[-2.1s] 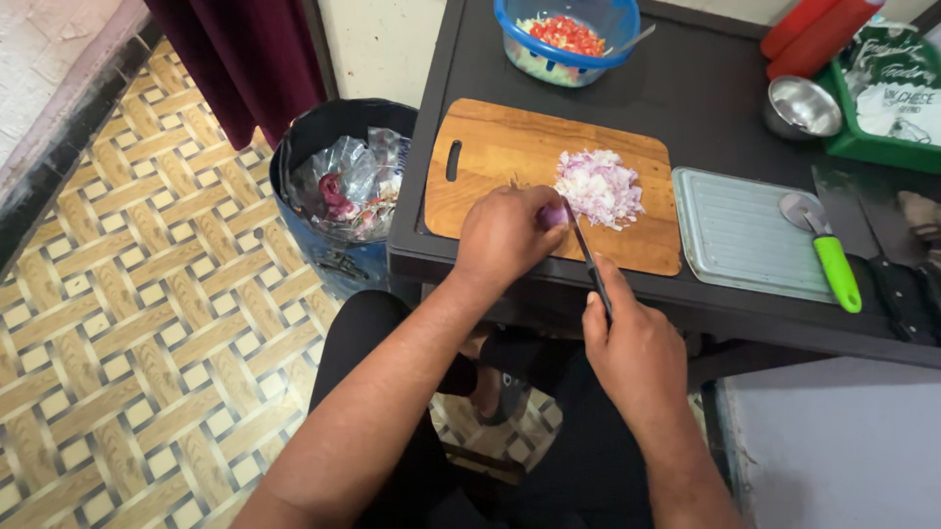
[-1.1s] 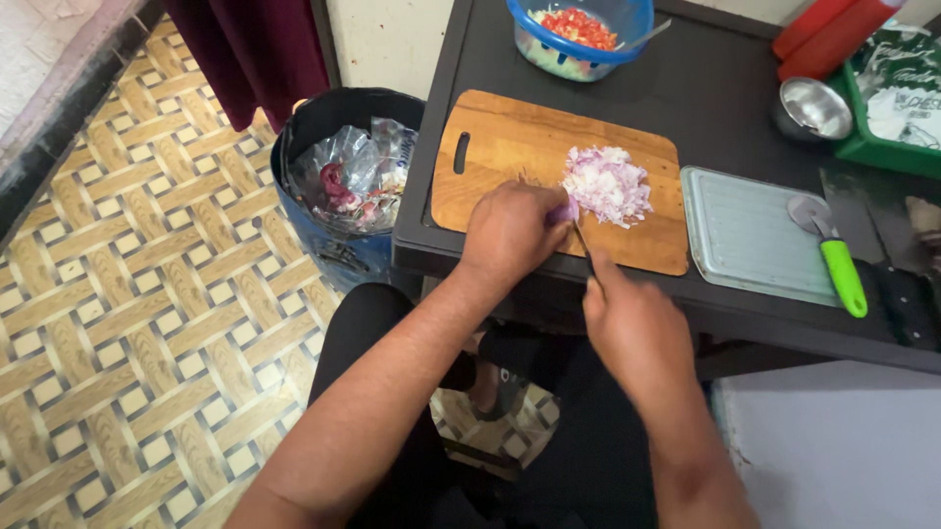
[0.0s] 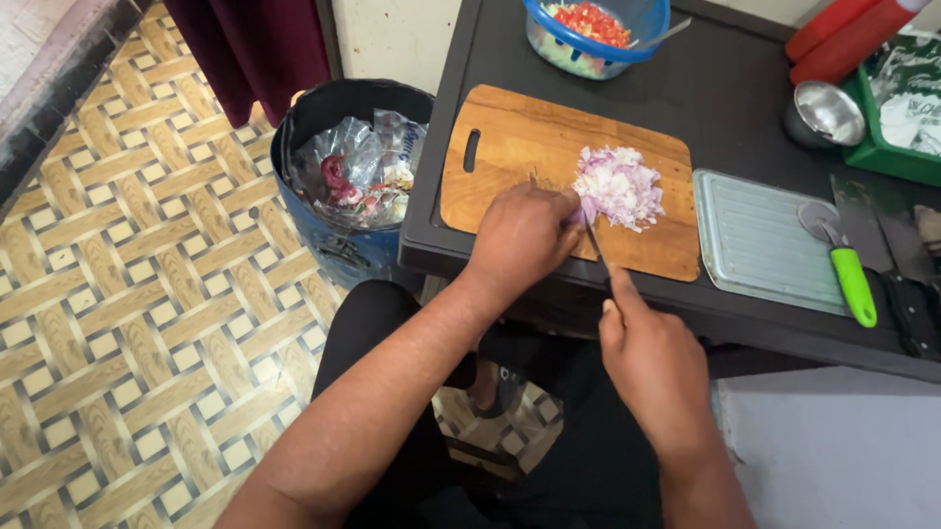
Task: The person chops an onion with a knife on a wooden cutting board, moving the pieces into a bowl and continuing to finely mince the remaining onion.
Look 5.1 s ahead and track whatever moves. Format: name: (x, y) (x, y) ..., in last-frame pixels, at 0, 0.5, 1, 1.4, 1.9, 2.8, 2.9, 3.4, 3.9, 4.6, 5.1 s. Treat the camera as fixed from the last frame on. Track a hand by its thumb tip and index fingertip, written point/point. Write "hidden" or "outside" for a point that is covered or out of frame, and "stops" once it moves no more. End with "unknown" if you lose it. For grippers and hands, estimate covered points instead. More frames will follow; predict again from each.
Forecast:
black-handled kitchen knife: (597, 247) (596, 241) (597, 270) (604, 274) (610, 277) (609, 259) (607, 258) (609, 263) (610, 262) (611, 265) (619, 263)
red onion chunk: (579, 213) (574, 216) (577, 212) (557, 200) (546, 197) hidden hidden hidden hidden hidden hidden
left hand: (578, 231)/(567, 219) (581, 229)/(568, 216) (575, 223)/(573, 200) (561, 201)/(562, 191) (560, 201)/(558, 195) (573, 211)/(570, 176) (568, 202)/(572, 163) (544, 190)/(559, 163) (544, 191)/(556, 166) (577, 216)/(587, 208) (578, 214)/(585, 195)
right hand: (608, 304)/(614, 266) (603, 283)/(610, 250) (605, 328)/(608, 288) (616, 334)/(622, 294) (627, 329)/(629, 289) (616, 301)/(618, 264) (615, 301)/(619, 265) (615, 301)/(619, 267) (617, 300)/(621, 266) (619, 300)/(622, 264) (626, 300)/(632, 265)

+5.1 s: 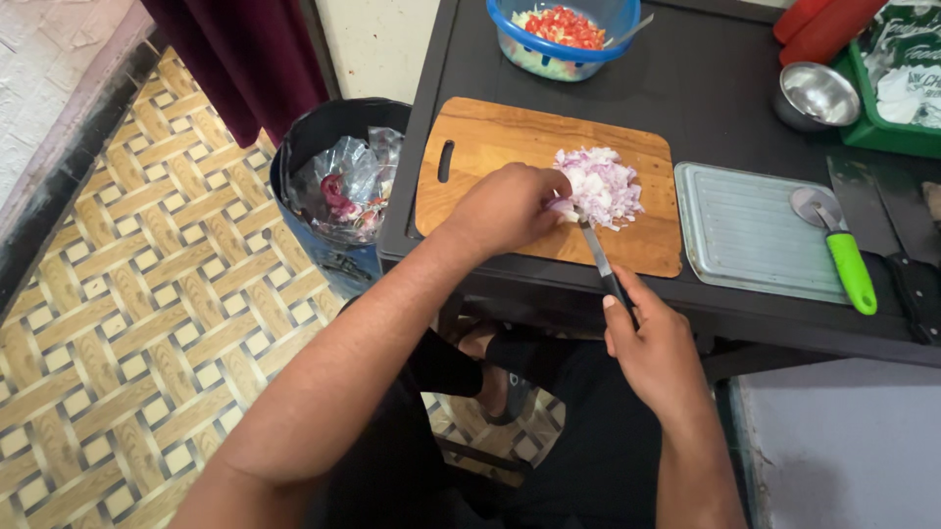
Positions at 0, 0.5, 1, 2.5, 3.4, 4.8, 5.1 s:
black-handled kitchen knife: (601, 264) (600, 270) (603, 265) (574, 248) (568, 238) (555, 227) (558, 235)
red onion slice: (563, 207) (562, 221) (559, 214) (549, 209) stops
left hand: (557, 217)/(562, 197) (559, 232)/(567, 217) (563, 221)/(566, 200) (549, 217)/(540, 211) (551, 218)/(543, 209) (541, 214)/(539, 209) (542, 213)/(532, 202)
right hand: (609, 302)/(616, 266) (609, 308)/(610, 273) (608, 302)/(614, 266) (589, 310)/(590, 265) (578, 288)/(584, 244) (564, 270)/(567, 230) (573, 303)/(576, 251)

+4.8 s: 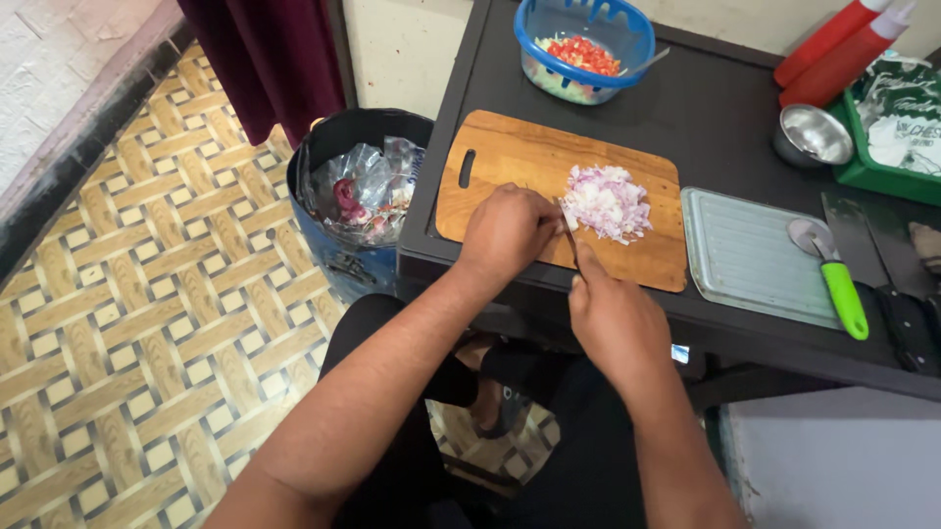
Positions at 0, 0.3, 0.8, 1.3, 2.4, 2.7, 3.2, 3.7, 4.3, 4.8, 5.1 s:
black-handled kitchen knife: (570, 240) (573, 247) (563, 229) (567, 240) (577, 264) (565, 244) (578, 256) (569, 254) (562, 243) (572, 265) (625, 241)
left hand: (558, 227)/(556, 222) (559, 226)/(550, 215) (555, 225)/(549, 221) (552, 220)/(551, 215) (546, 218)/(547, 220) (550, 222)/(549, 215) (544, 224)/(545, 217) (545, 220)/(545, 220) (543, 215)/(548, 213) (526, 192)/(537, 175) (519, 212)/(528, 192)
right hand: (578, 281)/(582, 243) (585, 312)/(589, 264) (569, 269)/(573, 231) (575, 292)/(583, 250) (587, 319)/(592, 275) (572, 285)/(577, 246) (588, 310)/(594, 269) (581, 311)/(586, 268) (568, 285)/(574, 241) (595, 298)/(592, 266) (642, 269)/(648, 249)

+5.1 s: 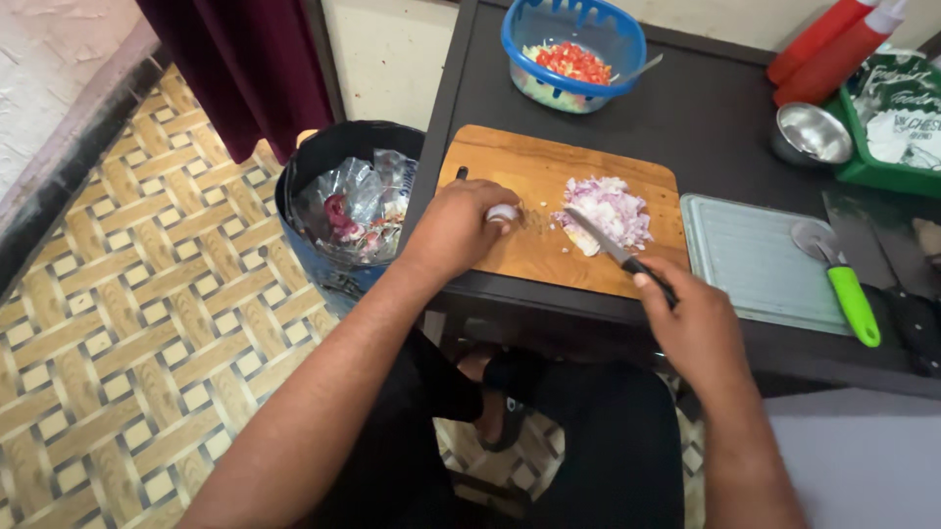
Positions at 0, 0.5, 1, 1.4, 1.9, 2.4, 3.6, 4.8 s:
black-handled kitchen knife: (617, 253) (652, 244) (602, 255) (625, 228) (636, 211) (658, 257) (603, 274) (566, 258)
red onion chunk: (501, 215) (522, 210) (514, 212) (516, 213) (519, 215) (521, 216) (550, 228) (549, 230)
left hand: (506, 228)/(514, 207) (519, 215)/(529, 202) (512, 218)/(516, 197) (528, 208)/(535, 191) (570, 192)/(579, 187) (522, 193)/(534, 178) (546, 222)/(563, 226) (548, 244)/(552, 214)
right hand: (636, 281)/(641, 260) (685, 271)/(679, 252) (633, 273)/(634, 258) (647, 258)/(655, 239) (664, 245)/(670, 222) (683, 292)/(689, 275) (604, 309)/(615, 301) (565, 292)/(573, 252)

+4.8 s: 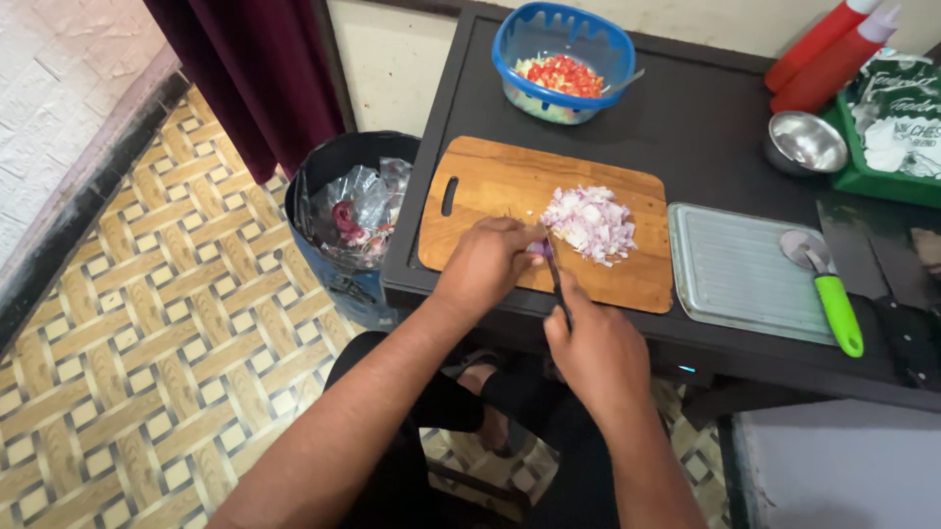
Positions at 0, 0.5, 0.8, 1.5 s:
right hand: (554, 309)/(563, 269) (561, 330)/(570, 283) (543, 306)/(551, 263) (541, 313)/(552, 268)

